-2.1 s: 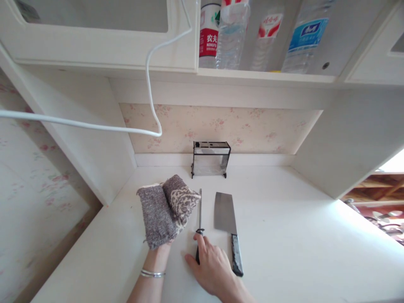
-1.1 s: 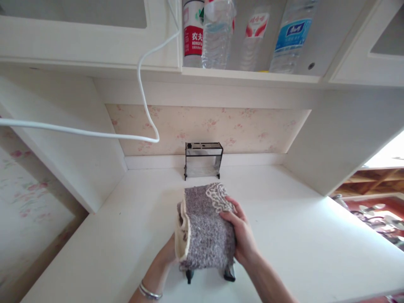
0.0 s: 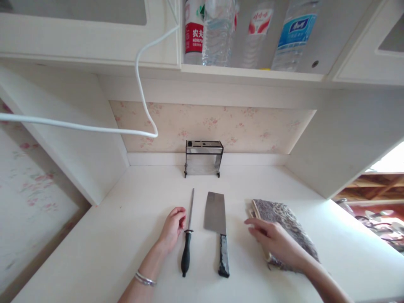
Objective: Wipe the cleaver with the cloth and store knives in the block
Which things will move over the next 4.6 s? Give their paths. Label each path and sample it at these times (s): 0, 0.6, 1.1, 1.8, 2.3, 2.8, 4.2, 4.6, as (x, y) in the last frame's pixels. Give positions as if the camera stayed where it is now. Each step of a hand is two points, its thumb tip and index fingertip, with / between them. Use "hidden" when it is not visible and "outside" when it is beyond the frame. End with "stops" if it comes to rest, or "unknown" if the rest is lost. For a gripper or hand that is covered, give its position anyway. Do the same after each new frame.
cleaver with dark handle: (218, 228) (218, 225) (232, 176) (222, 127) (215, 125) (217, 124) (216, 142) (218, 142)
left hand: (187, 214)/(186, 212) (185, 212)/(183, 209) (184, 211)/(182, 209) (183, 209)/(182, 208) (183, 209)/(182, 208) (184, 210)/(183, 208) (185, 208)/(186, 209) (185, 242)/(192, 243)
right hand: (255, 228)/(247, 224) (233, 261)/(222, 254) (240, 175)/(243, 175) (229, 114)/(232, 118) (222, 105)/(226, 112) (225, 106)/(228, 113) (211, 141)/(216, 141) (222, 197)/(221, 200)

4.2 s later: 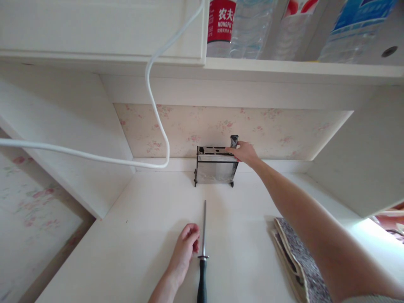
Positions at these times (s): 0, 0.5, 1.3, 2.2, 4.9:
cleaver with dark handle: (233, 150) (235, 151) (235, 151) (235, 151) (318, 159)
honing steel with black handle: (203, 258) (203, 255) (215, 136) (224, 115) (296, 159)
black and steel knife block: (216, 167) (216, 167) (216, 167) (216, 167) (285, 178)
left hand: (199, 230)/(200, 231) (202, 278)/(211, 280) (220, 129)/(211, 128) (230, 109)/(222, 109) (257, 188)/(257, 183)
right hand: (227, 148)/(233, 148) (241, 216)/(239, 218) (244, 223)/(240, 225) (245, 222)/(240, 223) (308, 180)/(316, 171)

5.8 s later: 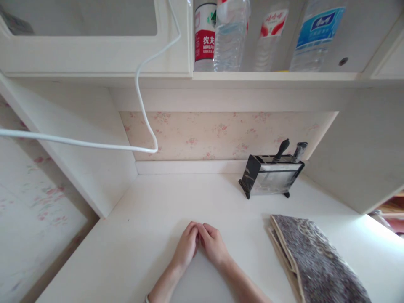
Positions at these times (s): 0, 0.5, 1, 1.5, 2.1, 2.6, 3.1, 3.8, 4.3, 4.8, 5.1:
right hand: (198, 223)/(201, 238) (197, 224)/(198, 238) (197, 225)/(198, 239) (196, 224)/(198, 239) (196, 224)/(198, 239) (196, 224)/(198, 240) (197, 223)/(198, 240) (198, 224)/(199, 241) (197, 224)/(197, 240) (199, 225)/(199, 242) (227, 213)/(225, 223)

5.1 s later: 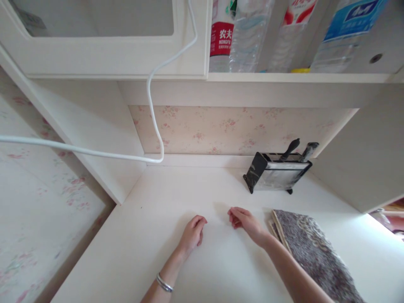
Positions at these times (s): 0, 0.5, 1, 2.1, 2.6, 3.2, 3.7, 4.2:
cleaver with dark handle: (306, 156) (306, 156) hidden (238, 162) (230, 166) stops
honing steel with black handle: (285, 156) (285, 156) hidden (219, 159) (213, 161) (214, 158) (215, 119) (187, 169)
black and steel knife block: (276, 173) (276, 173) hidden (217, 175) (213, 180) stops
left hand: (205, 219)/(207, 224) (207, 218)/(208, 224) (238, 195)/(239, 192) (201, 175)/(201, 161) (196, 170)/(193, 162) (221, 156)/(218, 155) (216, 107)/(219, 105) (183, 188)/(192, 186)
right hand: (232, 207)/(229, 216) (310, 164)/(308, 164) unknown

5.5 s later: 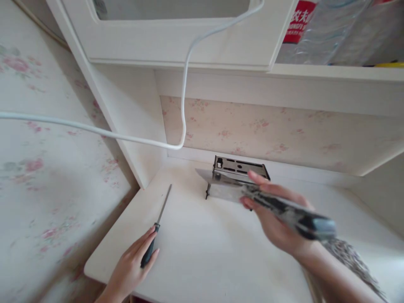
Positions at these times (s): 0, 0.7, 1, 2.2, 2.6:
cleaver with dark handle: (254, 194) (176, 217) (173, 220) (178, 231) (178, 231)
honing steel with black handle: (157, 226) (149, 227) (148, 224) (162, 211) (162, 211)
left hand: (155, 253)/(157, 232) (144, 249)/(146, 230) (142, 247)/(146, 229) (203, 185)/(204, 179) (214, 170)/(215, 162)
right hand: (241, 212)/(246, 194) (184, 237)/(172, 234) (174, 245)/(168, 243) (254, 200)/(255, 206) (260, 177)/(258, 172)

